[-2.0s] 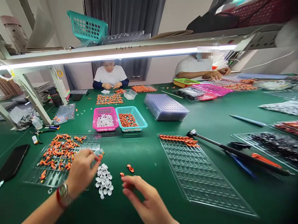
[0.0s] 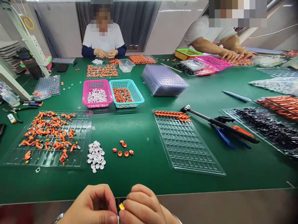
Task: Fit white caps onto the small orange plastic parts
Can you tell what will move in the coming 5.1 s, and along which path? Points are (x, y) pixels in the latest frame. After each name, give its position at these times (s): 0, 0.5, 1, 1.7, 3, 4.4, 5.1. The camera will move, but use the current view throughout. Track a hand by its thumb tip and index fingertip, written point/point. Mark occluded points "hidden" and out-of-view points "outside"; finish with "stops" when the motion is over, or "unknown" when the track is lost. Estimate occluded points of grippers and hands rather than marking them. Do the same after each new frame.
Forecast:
orange earbud-shaped body with yellow tip: (122, 208) (124, 211) (148, 199) (136, 182) (126, 183) (126, 186) (137, 182)
small white cap: hidden hidden hidden hidden (114, 182) (114, 189) (124, 179)
right hand: (125, 214)/(119, 223) (126, 218)/outside (139, 189)/(133, 191) (128, 179)/(129, 186) (120, 181)/(121, 189) (116, 189)/(120, 191) (128, 178)/(129, 185)

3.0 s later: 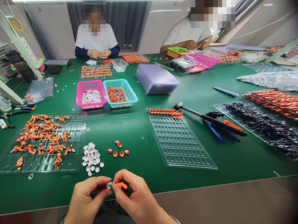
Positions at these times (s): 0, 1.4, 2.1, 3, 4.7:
orange earbud-shaped body with yellow tip: (121, 185) (120, 188) (132, 183) (133, 185) (124, 196)
small white cap: (109, 185) (109, 193) (119, 181) (119, 184) hidden
small orange cap: (115, 154) (115, 154) (115, 154) (115, 188) hidden
right hand: (115, 184)/(116, 192) (111, 193)/(114, 194) (123, 180)/(124, 187) (122, 184)/(126, 189) (112, 204)/(117, 199)

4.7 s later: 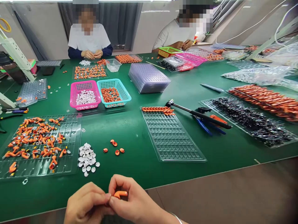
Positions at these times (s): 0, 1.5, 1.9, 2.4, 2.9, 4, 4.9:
orange earbud-shaped body with yellow tip: (120, 194) (107, 194) (106, 196) (106, 193) stops
small orange cap: hidden (102, 186) (106, 184) (108, 184) (107, 188) hidden (106, 191)
left hand: (110, 205)/(114, 204) (104, 193)/(103, 189) (104, 195)/(100, 196) (105, 197)/(105, 201) (107, 193)/(104, 197) (99, 194)/(106, 189) (104, 195)/(107, 196)
right hand: (108, 203)/(113, 197) (108, 205)/(106, 187) (105, 207)/(107, 190) (104, 201)/(109, 190) (104, 199)/(106, 194) (114, 198)/(106, 197) (107, 198)/(107, 195)

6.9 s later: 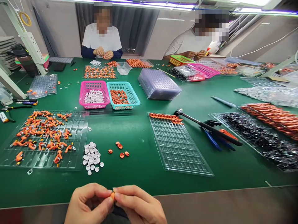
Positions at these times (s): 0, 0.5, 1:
small orange cap: (112, 195) (113, 198) (112, 202)
right hand: (121, 202)/(112, 198) (120, 206)/(114, 200) (119, 206)/(113, 206)

